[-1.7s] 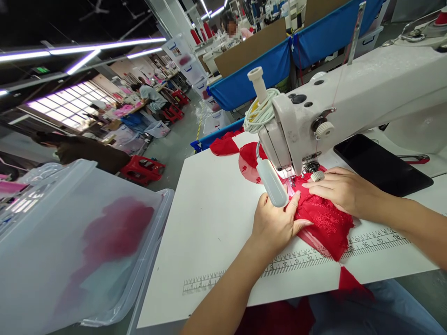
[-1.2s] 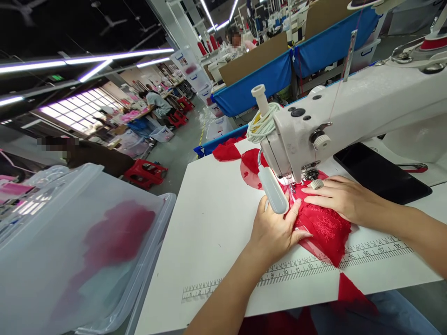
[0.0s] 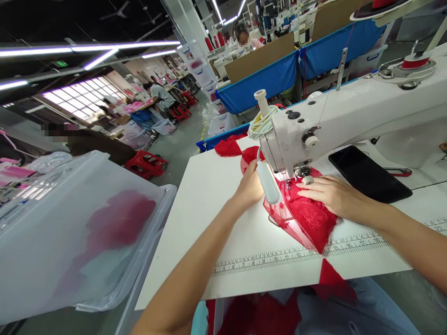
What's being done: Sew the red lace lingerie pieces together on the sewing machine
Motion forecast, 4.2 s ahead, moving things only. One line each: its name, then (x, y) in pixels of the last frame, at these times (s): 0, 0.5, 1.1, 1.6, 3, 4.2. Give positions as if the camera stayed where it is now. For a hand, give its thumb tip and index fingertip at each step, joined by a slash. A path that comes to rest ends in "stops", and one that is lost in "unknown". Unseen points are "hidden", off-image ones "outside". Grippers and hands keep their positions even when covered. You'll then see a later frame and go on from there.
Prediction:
red lace and mesh bra cup piece: (306, 212) (305, 215) (301, 210) (299, 205) (303, 210) (302, 192)
left hand: (268, 176)/(271, 174) (278, 201)/(282, 200) (297, 229)/(302, 230) (303, 237)/(318, 221) (286, 220)/(292, 219) (289, 203)/(275, 202)
right hand: (320, 196)/(297, 195) (326, 193)/(302, 197) (335, 213)/(308, 200) (329, 202)/(312, 207) (312, 203)/(310, 211) (309, 185)/(308, 187)

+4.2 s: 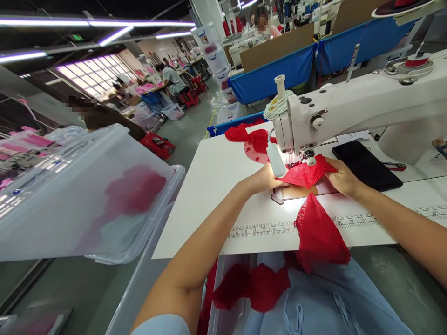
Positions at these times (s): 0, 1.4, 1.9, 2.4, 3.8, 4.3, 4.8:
red lace and mesh bra cup piece: (303, 174) (304, 193) (303, 195) (303, 196) (305, 191) stops
left hand: (290, 182)/(279, 180) (291, 187)/(290, 191) (284, 191)/(294, 186) (283, 191)/(295, 185) (279, 188)/(292, 182) (279, 188)/(291, 181) (286, 190)/(293, 190)
right hand: (310, 166)/(309, 171) (307, 182)/(308, 192) unknown

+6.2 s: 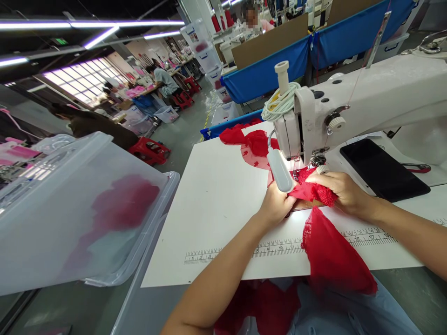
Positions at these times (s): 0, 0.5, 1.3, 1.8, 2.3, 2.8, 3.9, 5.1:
left hand: (294, 191)/(294, 200) (297, 199)/(300, 199) (314, 225)/(303, 194) (311, 222)/(302, 196) (310, 221)/(302, 193) (307, 216)/(300, 189) (310, 220)/(300, 189) (293, 182)/(298, 190)
right hand: (313, 190)/(308, 191) (324, 191)/(323, 201) unknown

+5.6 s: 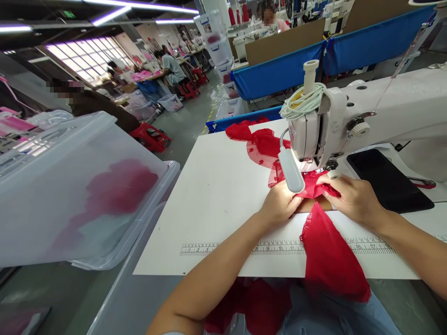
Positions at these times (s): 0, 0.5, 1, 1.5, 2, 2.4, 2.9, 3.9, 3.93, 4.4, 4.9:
left hand: (303, 191)/(296, 204) (303, 195)/(306, 200) (299, 198)/(301, 203) (322, 230)/(309, 199) (322, 233)/(310, 198) (319, 229)/(308, 196) (316, 222)/(305, 192) (314, 223)/(304, 192) (314, 223)/(304, 191) (304, 200)/(301, 194) unknown
right hand: (323, 187)/(317, 187) (319, 192)/(315, 199) (334, 194)/(317, 195) (336, 194)/(328, 201) (337, 193)/(330, 201) (337, 192)/(331, 201) (340, 192)/(327, 197) (333, 188)/(320, 192) (332, 188)/(320, 192) (326, 191)/(318, 189) (316, 189)/(310, 191)

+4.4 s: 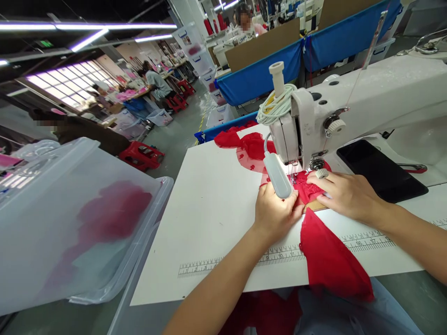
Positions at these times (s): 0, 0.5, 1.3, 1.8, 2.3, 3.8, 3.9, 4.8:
red lace and mesh bra cup piece: (302, 186) (300, 178) (301, 182) (300, 185) (299, 184) (297, 180) stops
red fabric bra cup piece: (330, 260) (330, 260) (330, 260) (330, 260) (330, 260) (330, 260) (330, 260) (329, 247)
right hand: (319, 189)/(312, 187) (309, 189)/(303, 191) (325, 185)/(321, 197) (323, 186)/(322, 196) (322, 185)/(320, 194) (310, 191)/(303, 193) (310, 190)/(304, 193) (310, 187)/(309, 196)

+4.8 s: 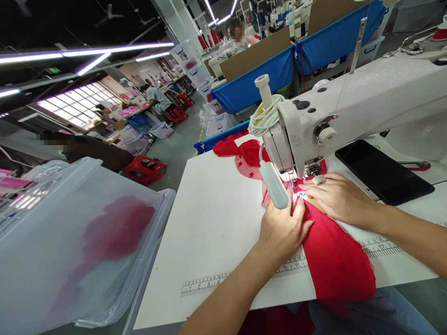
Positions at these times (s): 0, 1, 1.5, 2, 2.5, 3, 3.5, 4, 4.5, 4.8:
red lace and mesh bra cup piece: (293, 185) (292, 181) (265, 179) (255, 169) stops
red fabric bra cup piece: (335, 255) (329, 251) (324, 235) (324, 235) (324, 235) (327, 236) (316, 238) (330, 234) (339, 229) (338, 231)
red bra cup piece with dotted sheer mesh: (248, 158) (248, 158) (246, 152) (229, 139) stops
left hand: (310, 221)/(301, 199) (305, 216)/(297, 194) (264, 165)/(257, 152) (244, 143)/(238, 137) (299, 233)/(298, 227) (306, 247)/(307, 261) (332, 272)/(328, 237) (332, 248)/(345, 250) (334, 259)/(333, 250) (318, 255)/(310, 257)
right hand: (310, 193)/(310, 202) (311, 191)/(308, 194) (322, 180)/(310, 186) (319, 179)/(310, 186) (322, 185)/(313, 188) (341, 231)/(332, 216) (330, 232)/(325, 223) (351, 226)/(334, 223) (348, 207)/(343, 208) (359, 218)/(360, 226)

